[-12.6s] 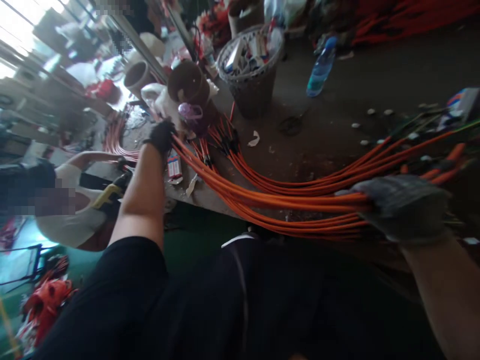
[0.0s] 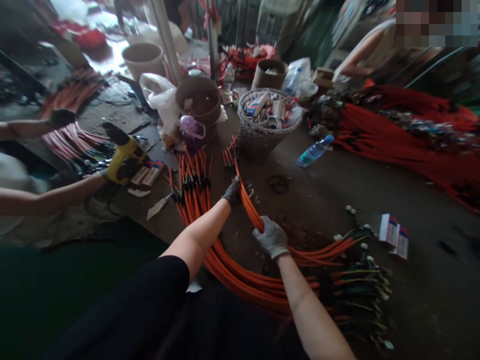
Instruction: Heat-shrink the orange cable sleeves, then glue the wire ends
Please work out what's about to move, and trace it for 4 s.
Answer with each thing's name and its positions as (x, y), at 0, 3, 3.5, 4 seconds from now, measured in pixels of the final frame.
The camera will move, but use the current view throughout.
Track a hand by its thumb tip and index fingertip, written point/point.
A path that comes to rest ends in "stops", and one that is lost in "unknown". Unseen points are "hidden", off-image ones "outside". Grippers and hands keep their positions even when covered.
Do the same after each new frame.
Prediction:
bunch of orange cables: (276, 245) (244, 231) (214, 235) (237, 263)
right hand: (255, 230)/(256, 223) (249, 240)/(248, 230) (299, 269)/(299, 258) (286, 283)/(281, 267)

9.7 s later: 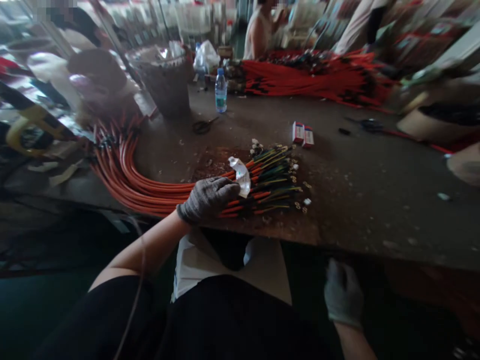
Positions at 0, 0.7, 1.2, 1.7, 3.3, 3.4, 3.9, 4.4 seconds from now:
crumpled white glue tube: (241, 176) (247, 232) (257, 226) (266, 229) (257, 242) (256, 241) (259, 244) (261, 242)
left hand: (236, 194)/(240, 192) (252, 229)/(246, 230) unknown

